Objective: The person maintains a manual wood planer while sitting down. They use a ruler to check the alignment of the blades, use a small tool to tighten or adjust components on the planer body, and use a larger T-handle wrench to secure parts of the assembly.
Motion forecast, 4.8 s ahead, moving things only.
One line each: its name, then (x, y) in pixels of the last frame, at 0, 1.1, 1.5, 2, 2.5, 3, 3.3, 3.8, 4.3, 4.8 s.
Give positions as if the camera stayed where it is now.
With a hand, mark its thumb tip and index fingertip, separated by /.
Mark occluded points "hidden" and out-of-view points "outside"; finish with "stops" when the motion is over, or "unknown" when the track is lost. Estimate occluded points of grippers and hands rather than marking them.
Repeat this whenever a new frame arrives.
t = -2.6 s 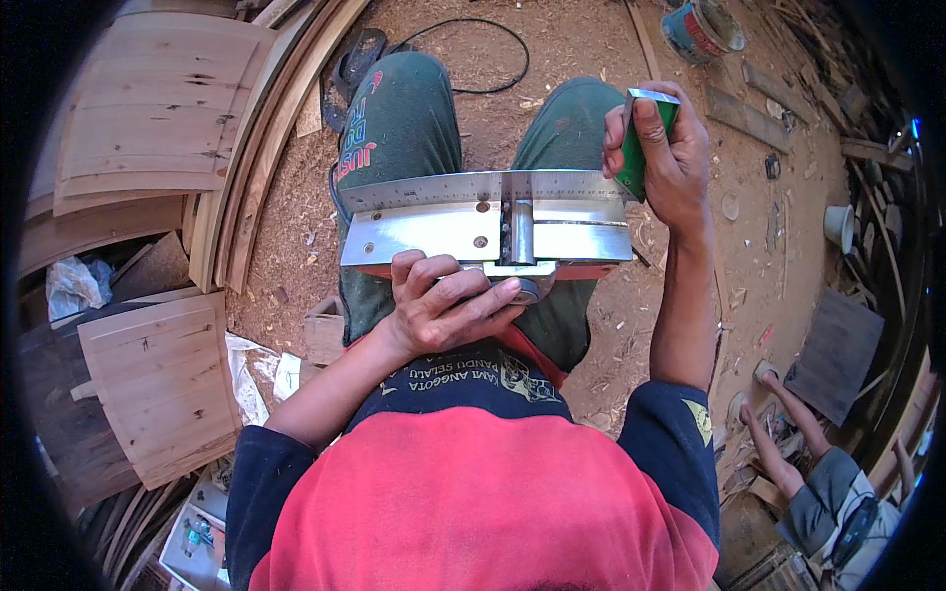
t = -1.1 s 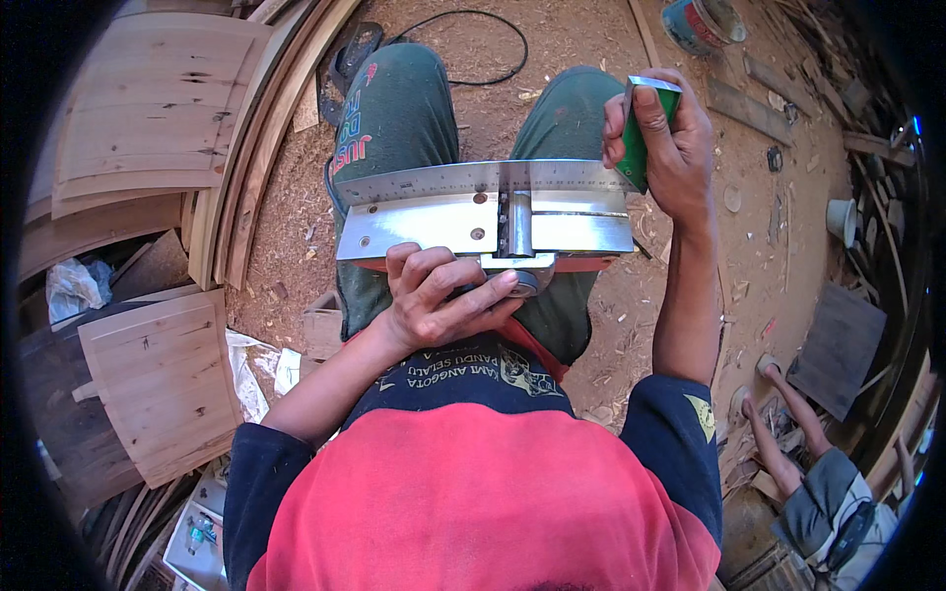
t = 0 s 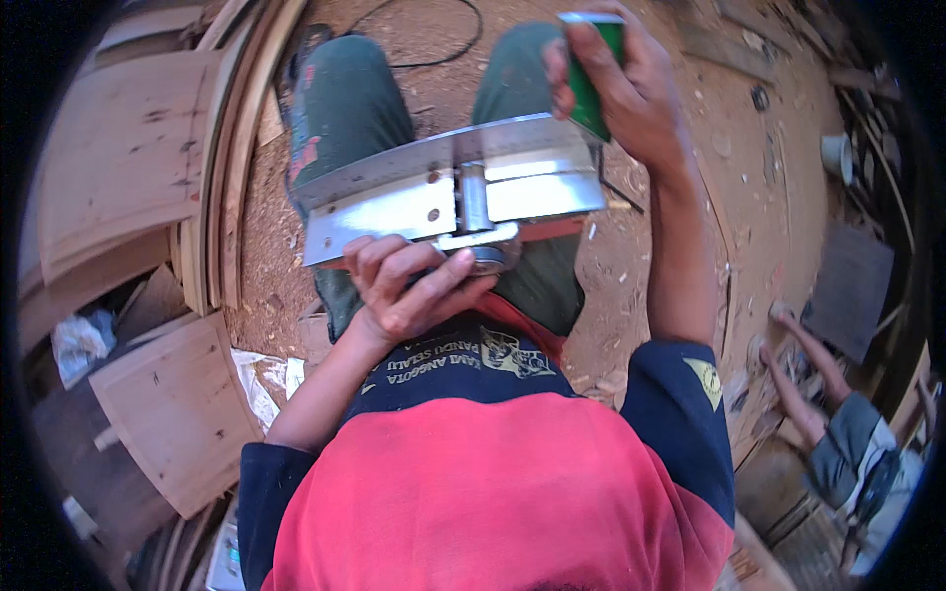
orange electric planer with silver sole: (454, 208) (463, 189) (468, 188) (467, 191) (464, 194) (459, 196) (456, 200) stops
steel try square with green handle: (467, 146) (487, 137) (501, 140) (472, 136) (480, 141) (471, 141) (478, 142) (447, 188) (449, 190) (454, 194)
left hand: (477, 276)/(471, 260) (449, 259)/(435, 240) (458, 261)/(446, 240) (460, 264)/(453, 244) (459, 266)/(460, 249) (459, 269)/(461, 250) (474, 268)/(474, 254) (487, 268)/(486, 252) stops
right hand: (569, 25)/(559, 28) (542, 3)/outside outside/(543, 7) (538, 5)/(532, 5) (549, 5)/(548, 21) (550, 1)/(544, 22) (593, 4)/(573, 16) (590, 33)/(566, 32) (593, 44)/(568, 37) (599, 57)/(576, 44)

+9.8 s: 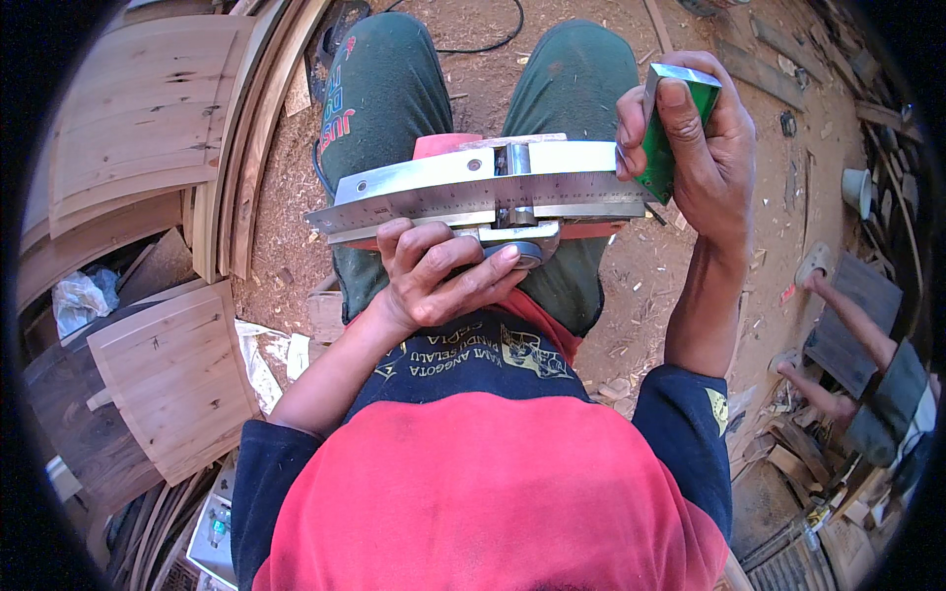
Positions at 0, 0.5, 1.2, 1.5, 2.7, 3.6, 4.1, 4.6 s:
steel try square with green handle: (504, 191) (656, 66) (593, 98) (590, 97) hidden hidden hidden hidden
black T-handle socket wrench: hidden (643, 200) (643, 200) (635, 190) outside outside (623, 3) (572, 21)
left hand: (508, 265)/(519, 255) (506, 263)/(513, 252) (482, 273)/(495, 260) (483, 276)/(500, 263) (510, 290)/(547, 255) (477, 278)/(480, 170) (485, 272)/(486, 142) (483, 276)/(508, 172)
right hand: (675, 90)/(645, 68) (787, 91)/(755, 67) (621, 138)/(620, 139) (612, 153)/(628, 156) outside outside outside (648, 8)/outside

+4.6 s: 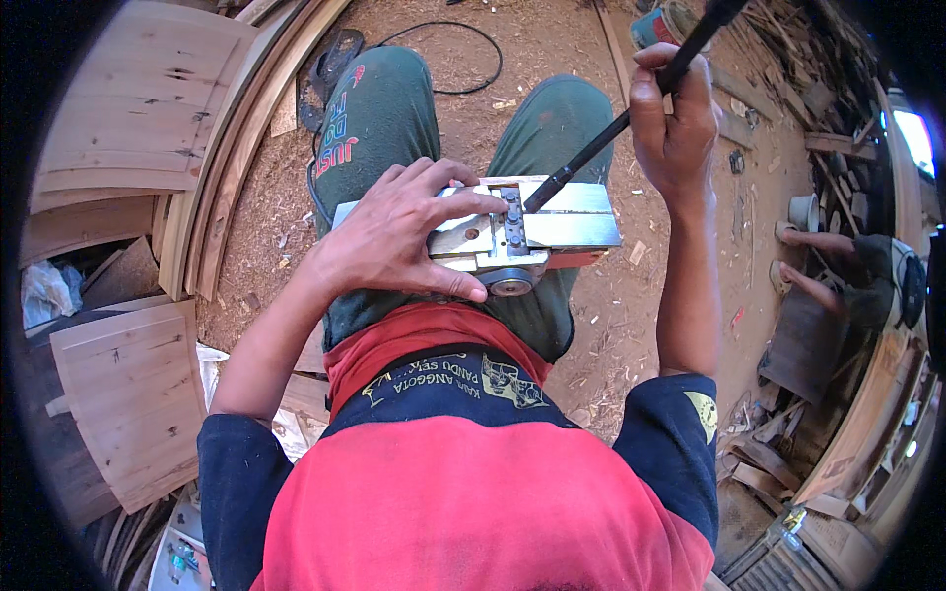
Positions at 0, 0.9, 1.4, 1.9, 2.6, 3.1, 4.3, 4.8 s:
black T-handle socket wrench: (641, 106) (561, 118) (556, 134) (554, 136) (545, 132) (541, 130) (544, 123) (543, 116)
right hand: (636, 72)/(642, 57) (550, 80)/(545, 50) (526, 119)/(519, 81) (521, 131)/(518, 88) (519, 107)/(483, 69) (517, 105)/(495, 58) (521, 113)/(505, 81) (504, 111)/(489, 62)

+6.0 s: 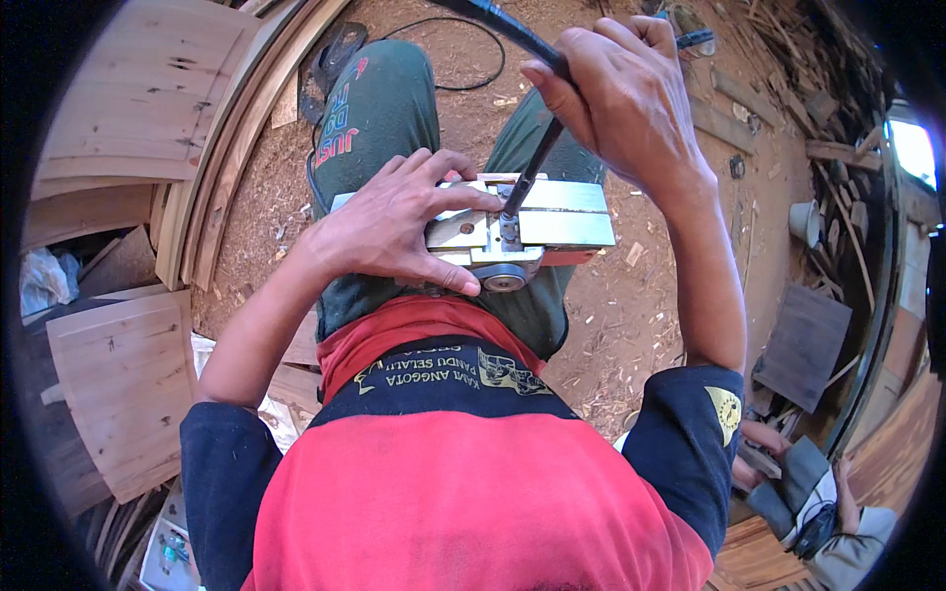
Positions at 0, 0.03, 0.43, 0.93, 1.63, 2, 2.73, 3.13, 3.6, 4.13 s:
black T-handle socket wrench: (569, 106) (567, 109) (551, 117) (547, 114) (539, 107) (567, 82) (549, 113) stops
right hand: (525, 77)/(567, 71) (522, 81)/(564, 74) (510, 104)/(543, 84) (507, 102)/(521, 66) (501, 76)/(544, 73) (518, 54)/(550, 37) (510, 114)/(531, 71) (512, 102)/(525, 68) (505, 77)/(525, 49) (508, 68)/(553, 70)

